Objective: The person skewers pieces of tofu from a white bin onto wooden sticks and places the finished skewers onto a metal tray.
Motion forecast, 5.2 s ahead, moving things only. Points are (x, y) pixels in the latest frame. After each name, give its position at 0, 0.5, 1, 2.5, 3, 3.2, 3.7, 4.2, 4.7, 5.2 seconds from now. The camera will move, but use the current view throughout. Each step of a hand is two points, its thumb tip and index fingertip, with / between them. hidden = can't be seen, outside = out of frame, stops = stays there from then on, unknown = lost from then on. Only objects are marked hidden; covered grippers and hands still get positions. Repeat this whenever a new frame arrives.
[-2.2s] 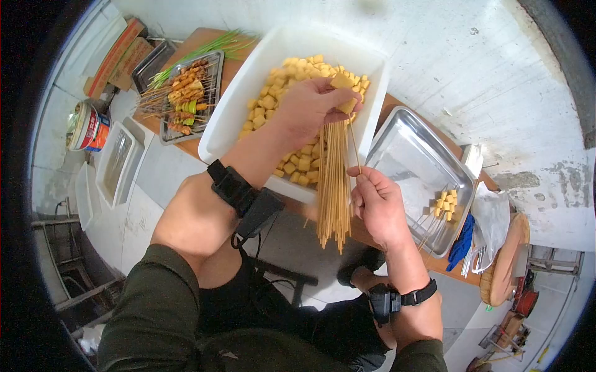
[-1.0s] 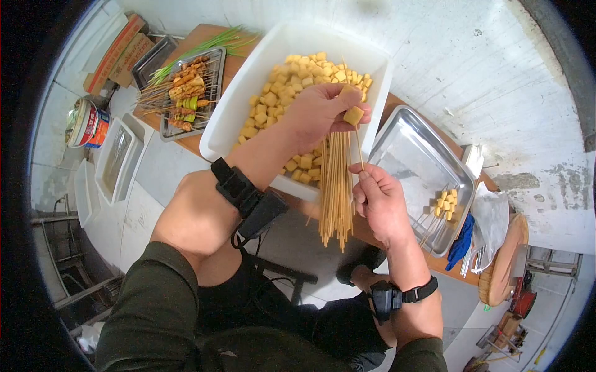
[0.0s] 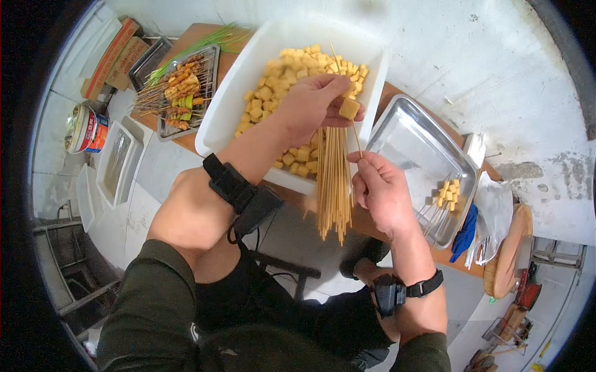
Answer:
wooden skewer: (349, 110) (365, 114) (363, 114) (366, 115) (365, 114) (365, 114) (369, 118) (368, 116) (368, 114) (365, 117)
yellow tofu cube: (349, 109) (365, 114) (363, 113) (366, 115) (365, 114) (365, 113) (368, 116) (367, 113) stops
yellow tofu cube: (344, 86) (359, 95) (358, 94) (360, 95) (358, 94) (359, 94) (362, 95) (361, 93) (362, 90) (357, 92)
left hand: (344, 76)/(352, 88) (257, 131)/(246, 128) (254, 158)/(247, 144) (252, 135)/(250, 130) (266, 122)/(257, 119) (244, 138)/(239, 137) (250, 148)/(248, 144) (244, 145)/(243, 138) (238, 155)/(246, 134) (280, 94)/(279, 101)
right hand: (361, 163)/(348, 165) (377, 164)/(364, 165) (376, 165)/(364, 166) (379, 166)/(366, 168) (378, 166)/(366, 167) (378, 168)/(367, 168) (383, 173)/(371, 172) (384, 172)/(369, 171) stops

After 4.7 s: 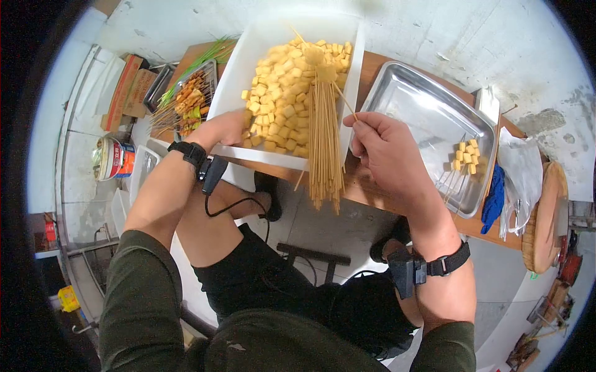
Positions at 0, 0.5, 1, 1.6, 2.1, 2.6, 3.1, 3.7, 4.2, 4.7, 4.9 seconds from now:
wooden skewer: (329, 76) (329, 82) (339, 90) (327, 95) (328, 96) (327, 96) (326, 94) (329, 96) (328, 95) (326, 93) (329, 87)
yellow tofu cube: (327, 73) (326, 77) (335, 88) (326, 101) (327, 101) (326, 102) (325, 101) (325, 102) (321, 98) (316, 94) (317, 84)
yellow tofu cube: (315, 57) (313, 60) (323, 72) (313, 86) (314, 87) (314, 87) (313, 86) (314, 86) (311, 82) (308, 77) (308, 68)
yellow tofu cube: hidden (259, 87) (294, 63) (281, 49) (283, 48) (284, 46) (282, 46) (292, 48) (299, 49) (306, 50) (312, 56)
left hand: (240, 148)/(246, 129) (259, 85)/(262, 91) (284, 54)/(292, 63) (264, 43)/(276, 46) (265, 41)/(277, 45) (265, 40)/(278, 44) (262, 39)/(276, 42) (271, 40)/(285, 46) (278, 41)/(290, 47) (284, 43)/(297, 51) (295, 49)/(310, 56)
right hand: (355, 126)/(347, 130) (355, 128)/(346, 130) (361, 137)/(353, 138) (354, 143)/(346, 144) (355, 144)/(348, 144) (354, 145)/(348, 143) (352, 142)/(347, 142) (348, 143)/(343, 144) unknown

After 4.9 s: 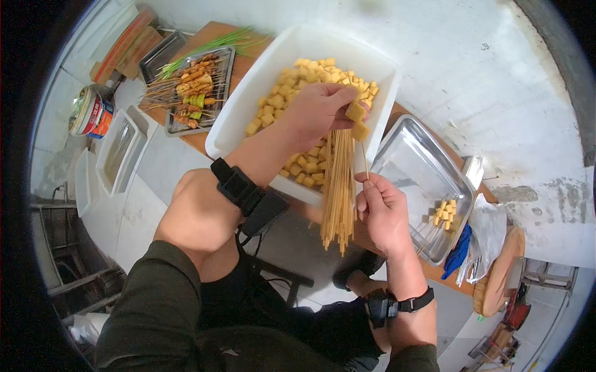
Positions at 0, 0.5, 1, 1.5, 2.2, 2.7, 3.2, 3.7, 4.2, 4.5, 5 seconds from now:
wooden skewer: (359, 131) (363, 131) (429, 164) (435, 211) (435, 211) (435, 211) (435, 211) (435, 211) hidden hidden hidden
wooden skewer: hidden hidden hidden hidden (363, 173) (368, 170) (355, 147) (352, 139) (351, 140) (352, 140) (356, 140)
yellow tofu cube: (359, 132) (364, 132) (433, 163) hidden hidden hidden hidden hidden hidden hidden hidden
yellow tofu cube: (356, 113) (362, 112) (435, 150) hidden hidden hidden hidden hidden hidden hidden hidden
yellow tofu cube: (353, 94) (358, 92) (431, 135) (440, 190) stops
yellow tofu cube: hidden hidden hidden hidden hidden (308, 103) (328, 74) (326, 73) (330, 74) (332, 78) (343, 91)
left hand: (358, 92)/(365, 104) (376, 121)/(370, 117) (317, 122)/(307, 105) (287, 137)/(286, 115) (286, 128)/(284, 122) (310, 108)/(306, 107) (320, 69)/(329, 74) (320, 65)/(330, 71) (325, 65)/(334, 71) (329, 69)/(338, 77) (341, 82)/(349, 91)
right hand: (366, 182)/(355, 180) (367, 184)/(355, 180) (426, 208)/(423, 196) (423, 212)/(427, 209) (367, 186)/(369, 190) (377, 202)/(377, 194) (371, 199)/(369, 189) (374, 203)/(372, 192) (374, 203)/(372, 191) (372, 202)/(370, 189) (371, 197)/(369, 184)

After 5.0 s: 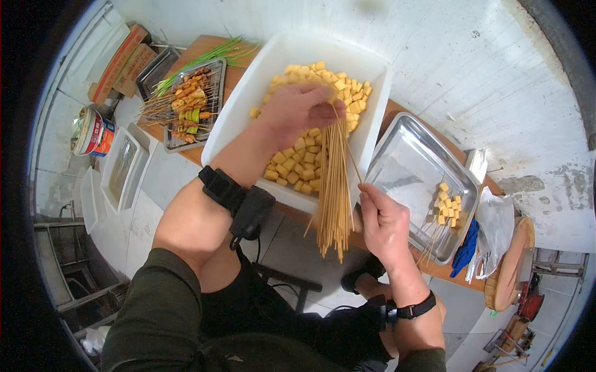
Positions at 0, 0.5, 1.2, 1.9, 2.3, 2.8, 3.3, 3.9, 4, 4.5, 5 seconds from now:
wooden skewer: (347, 144) (361, 134) (360, 135) (340, 140) (339, 141) (338, 141) (341, 141) (343, 135) (343, 134) (345, 137) (352, 139)
yellow tofu cube: (330, 95) (354, 115) (351, 115) (331, 125) (330, 126) (330, 125) (333, 123) (336, 115) (336, 115) (343, 128) (352, 136)
yellow tofu cube: hidden hidden hidden (307, 81) (307, 77) (307, 77) (317, 84) (330, 94) (330, 93) (339, 108) (346, 119)
left hand: (326, 86)/(336, 95) (291, 147)/(280, 140) (291, 149)/(291, 140) (302, 74)/(312, 80) (301, 72)/(313, 76) (300, 71)/(311, 74) (311, 77)/(321, 82) (331, 91)/(342, 102) (332, 91)/(342, 103) (342, 104)/(351, 117) (275, 159)/(276, 153)
right hand: (367, 202)/(364, 188) (380, 190)/(378, 183) (380, 194)/(377, 185) (368, 204)/(364, 193) (368, 205)/(364, 194) (367, 204)/(363, 192) (365, 203)/(362, 193) (362, 196)/(358, 188) (360, 193)/(357, 186) (360, 193)/(356, 184) (371, 193)/(369, 185)

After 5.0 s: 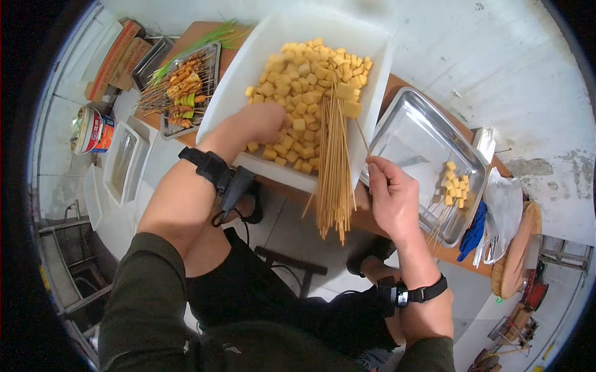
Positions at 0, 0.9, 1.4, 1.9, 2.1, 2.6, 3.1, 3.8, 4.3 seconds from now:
wooden skewer: (352, 112) (351, 109) (345, 113) (332, 111) (332, 111) (334, 112) (331, 109) (335, 103) (334, 101)
yellow tofu cube: (351, 109) (351, 106) (344, 112) (334, 116) (334, 115) (334, 115) (332, 111) (335, 103) (335, 101)
yellow tofu cube: (345, 91) (344, 89) (336, 92) (324, 96) (324, 95) (325, 95) (323, 91) (330, 81) (329, 82)
yellow tofu cube: hidden hidden (311, 58) (302, 51) (301, 49) (306, 50) (306, 48) (325, 62) (323, 61)
left hand: (273, 138)/(274, 131) (298, 123)/(292, 116) (310, 54)/(317, 57) (297, 46)/(309, 49) (296, 44)/(309, 48) (299, 47)/(313, 50) (301, 42)/(316, 46) (327, 60)/(341, 69) (330, 59)/(344, 72)
right hand: (374, 169)/(371, 161) (375, 171)/(371, 162) (373, 178)/(368, 167) (368, 182)/(365, 171) (368, 180)/(364, 170) (368, 183)/(364, 171) (364, 178)/(361, 166) (362, 170)/(359, 160) (359, 164)/(355, 159)

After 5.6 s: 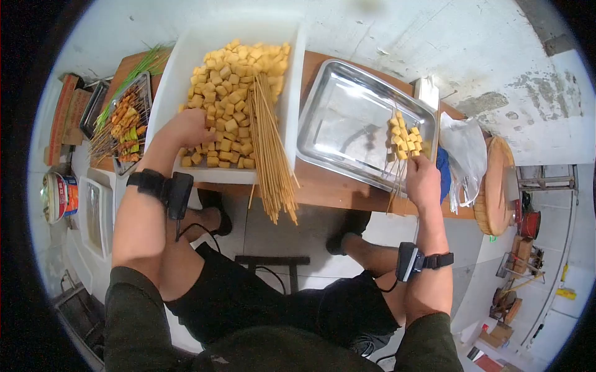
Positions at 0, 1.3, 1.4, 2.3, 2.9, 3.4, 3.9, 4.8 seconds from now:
wooden skewer: (406, 136) (389, 143) stops
wooden skewer: hidden (293, 145) (299, 144) (300, 140) hidden hidden (286, 111) (255, 104)
yellow tofu cube: (405, 136) (389, 137) stops
yellow tofu cube: (401, 125) (388, 128) stops
yellow tofu cube: (399, 115) (386, 119) stops
yellow tofu cube: hidden hidden hidden hidden (230, 100) (229, 73) (224, 63) (207, 56)
left hand: (214, 136)/(201, 130) (215, 88)/(215, 94) (216, 83)/(217, 89) (214, 142)/(206, 135) (228, 98)/(230, 105) (225, 68)/(233, 74) (221, 58)/(229, 62) (198, 50)/(213, 50)
right hand: (411, 159)/(410, 161) (293, 148)/(290, 149) (298, 144)/(293, 145) (297, 149)/(299, 157) (493, 290)/(483, 225) (385, 153)/(375, 166) (303, 147)/(297, 145) (292, 150)/(290, 144)

